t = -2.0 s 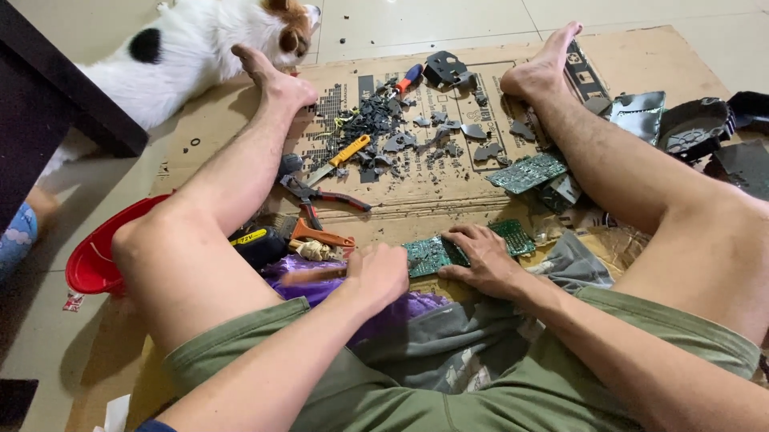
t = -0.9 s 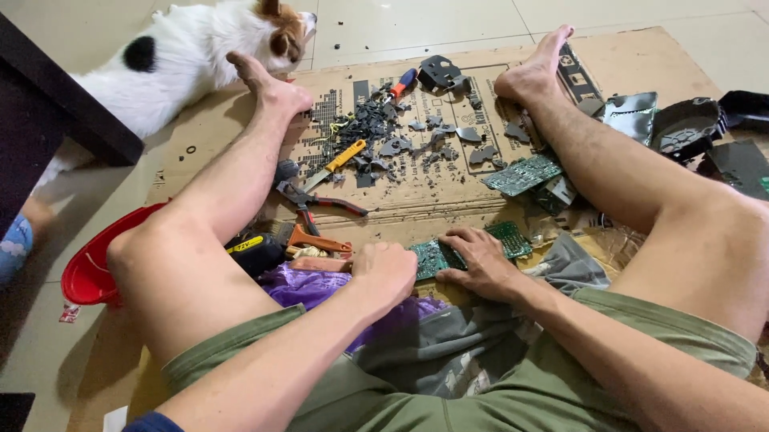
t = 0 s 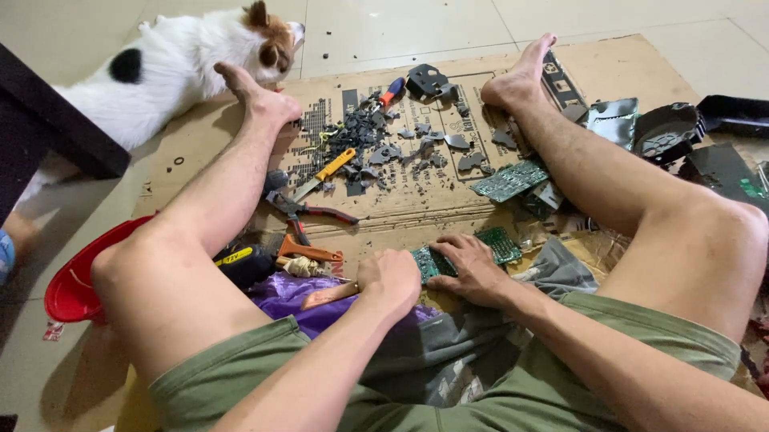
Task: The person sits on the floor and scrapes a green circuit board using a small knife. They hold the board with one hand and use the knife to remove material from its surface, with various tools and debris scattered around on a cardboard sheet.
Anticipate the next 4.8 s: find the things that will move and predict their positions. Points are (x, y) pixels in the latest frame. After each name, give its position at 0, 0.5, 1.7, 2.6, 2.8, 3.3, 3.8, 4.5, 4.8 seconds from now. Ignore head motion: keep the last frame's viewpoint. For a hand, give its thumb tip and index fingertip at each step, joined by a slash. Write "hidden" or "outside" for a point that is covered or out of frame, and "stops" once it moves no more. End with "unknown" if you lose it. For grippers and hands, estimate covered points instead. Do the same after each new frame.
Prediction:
long green circuit board: (453, 257) (453, 257) (455, 257) (455, 255) (453, 254) (455, 255) (455, 253) (446, 244) (438, 251)
small knife with wooden handle: (344, 290) (341, 306) (335, 270) (322, 267) (317, 282) (340, 301) (327, 313) (371, 328) (378, 354)
left hand: (399, 267)/(401, 274) (397, 278)/(401, 281) (399, 267)/(397, 275) (394, 270)/(391, 276) (401, 272)/(389, 279) (407, 271)/(403, 274) (418, 274)/(399, 275) (405, 284)/(412, 289) (415, 292)/(414, 292)
right hand: (426, 284)/(430, 247) (427, 283)/(430, 245) (428, 283)/(431, 245) (429, 280)/(429, 242) (429, 279)/(429, 242) (429, 279)/(430, 242) (427, 280)/(429, 241) (458, 275)/(418, 238) (459, 262)/(444, 217)

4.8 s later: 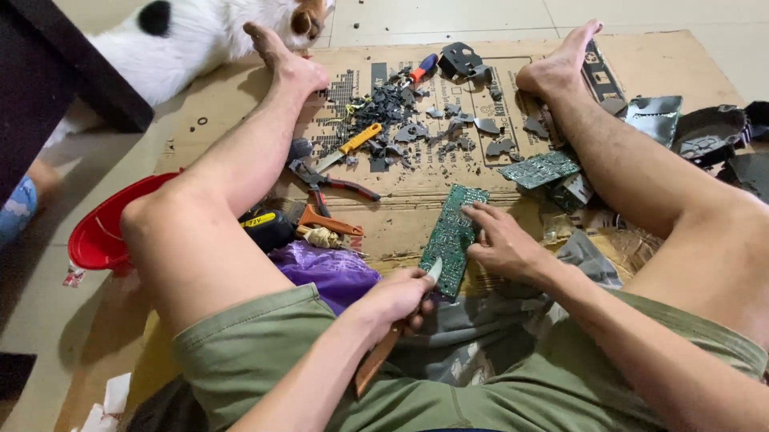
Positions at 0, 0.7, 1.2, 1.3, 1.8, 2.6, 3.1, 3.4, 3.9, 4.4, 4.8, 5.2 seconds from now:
small knife with wooden handle: (389, 338) (394, 332) (385, 327) (383, 326) (372, 320) (341, 261) (344, 276) (354, 272) (352, 248) (353, 253) (360, 259) (354, 273)
left hand: (428, 279)/(427, 279) (434, 294)/(440, 307) (434, 289)/(423, 305) (436, 283)/(427, 309) (445, 280)/(433, 293) (415, 242)/(417, 249) (412, 259)/(412, 270) (418, 263)/(413, 268) (418, 255)/(415, 262) (419, 254)/(417, 261) (429, 260)/(427, 268) (427, 253)/(425, 273)
right hand: (474, 252)/(461, 205) (448, 294)/(449, 230) (450, 294)/(449, 230) (451, 297)/(449, 232) (450, 293)/(451, 230) (465, 285)/(431, 236) (440, 275)/(442, 231) stops

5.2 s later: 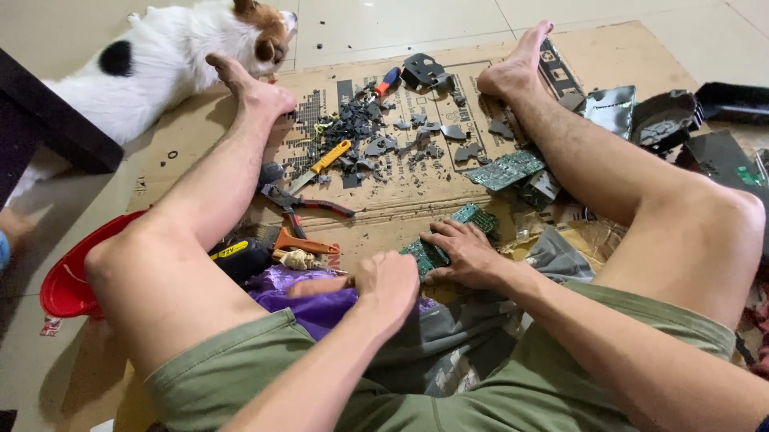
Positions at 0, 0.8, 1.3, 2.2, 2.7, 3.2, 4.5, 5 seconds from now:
small knife with wooden handle: (335, 284) (336, 304) (335, 279) (333, 281) (332, 273) (339, 256) (353, 267) (345, 285)
left hand: (406, 260)/(406, 280) (399, 273)/(403, 286) (399, 265)/(402, 276) (401, 275)/(402, 276) (399, 265)/(397, 275) (409, 274)/(403, 267) (406, 267)/(410, 273) (400, 271)/(405, 281)

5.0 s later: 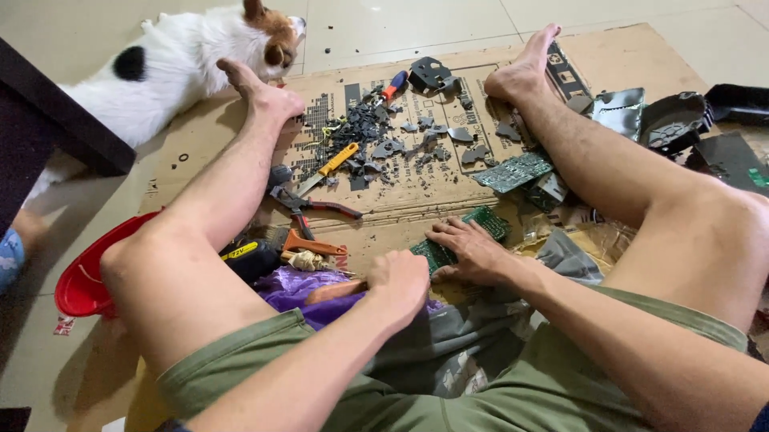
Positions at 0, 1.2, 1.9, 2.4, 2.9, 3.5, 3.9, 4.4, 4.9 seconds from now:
small knife with wooden handle: (351, 287) (359, 309) (352, 303) (339, 313) (350, 300) (332, 282) (333, 264) (338, 251) (334, 274)
left hand: (405, 273)/(411, 282) (413, 272)/(419, 284) (415, 276)/(413, 281) (415, 270)/(408, 272) (414, 271)/(411, 271) (406, 272)/(400, 272) (400, 264)/(395, 272) (401, 257)/(398, 267) (402, 266)/(400, 271)

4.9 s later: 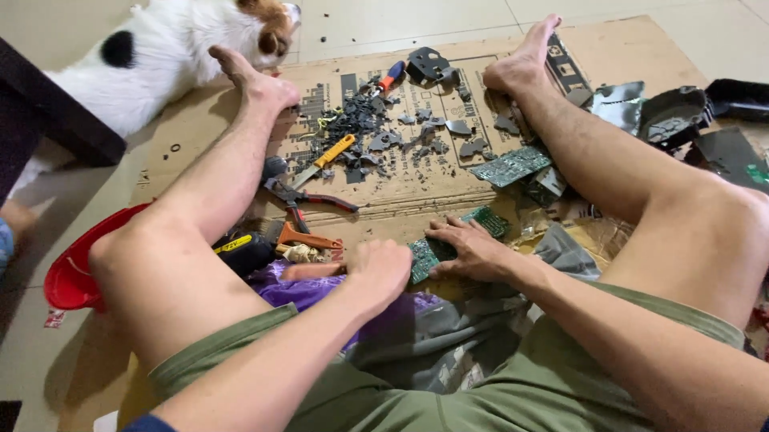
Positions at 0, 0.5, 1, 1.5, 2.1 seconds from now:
small knife with wooden handle: (329, 269) (321, 302) (334, 278) (334, 270) (337, 292)
left hand: (398, 261)/(396, 266) (414, 260)/(396, 265) (401, 263)/(397, 268) (403, 259)/(398, 271) (395, 259)/(399, 263)

